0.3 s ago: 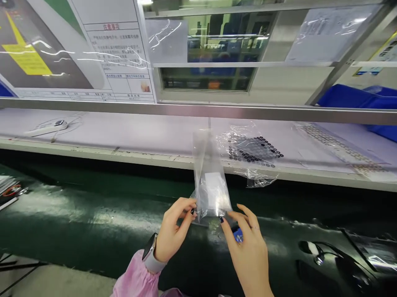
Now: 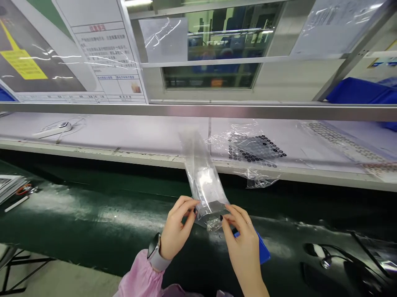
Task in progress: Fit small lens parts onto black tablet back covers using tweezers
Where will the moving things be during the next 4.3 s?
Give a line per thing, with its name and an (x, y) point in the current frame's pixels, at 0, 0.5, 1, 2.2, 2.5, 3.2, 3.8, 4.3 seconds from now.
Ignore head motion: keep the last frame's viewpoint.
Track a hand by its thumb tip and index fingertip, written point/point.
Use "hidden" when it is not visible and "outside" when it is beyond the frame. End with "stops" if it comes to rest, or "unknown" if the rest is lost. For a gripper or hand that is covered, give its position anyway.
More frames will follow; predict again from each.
clear plastic bag of film sheets: (205, 180) (207, 179) (206, 181) (203, 156) (207, 152) (207, 152) hidden hidden
transparent film sheet: hidden hidden hidden hidden (108, 265) (127, 282) outside hidden
left hand: (191, 210)/(204, 204) (205, 217)/(215, 209) (217, 218)/(223, 213) unknown
right hand: (226, 215)/(222, 206) (225, 219)/(225, 210) (225, 223)/(228, 211) (213, 191)/(222, 173) (220, 195)/(222, 182) (151, 278)/(146, 272) outside unknown

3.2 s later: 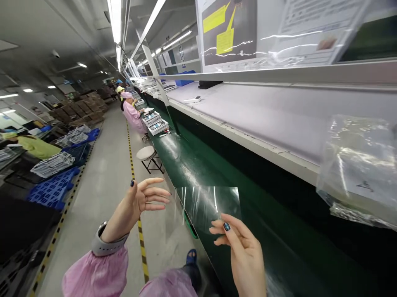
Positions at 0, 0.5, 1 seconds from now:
transparent film sheet: (208, 209) (124, 188) (97, 165)
left hand: (141, 178)/(163, 181) (105, 192)/(129, 173) (91, 162)/(101, 164)
right hand: (226, 223)/(218, 217) (122, 187)/(126, 198) (102, 150)/(107, 156)

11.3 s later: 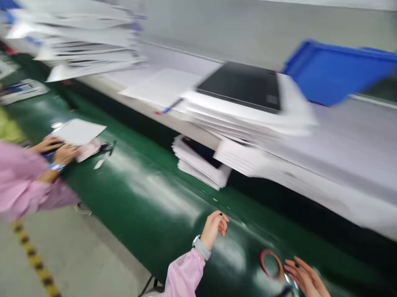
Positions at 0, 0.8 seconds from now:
left hand: (226, 213)/(228, 219) outside
right hand: (311, 284)/(311, 280) outside

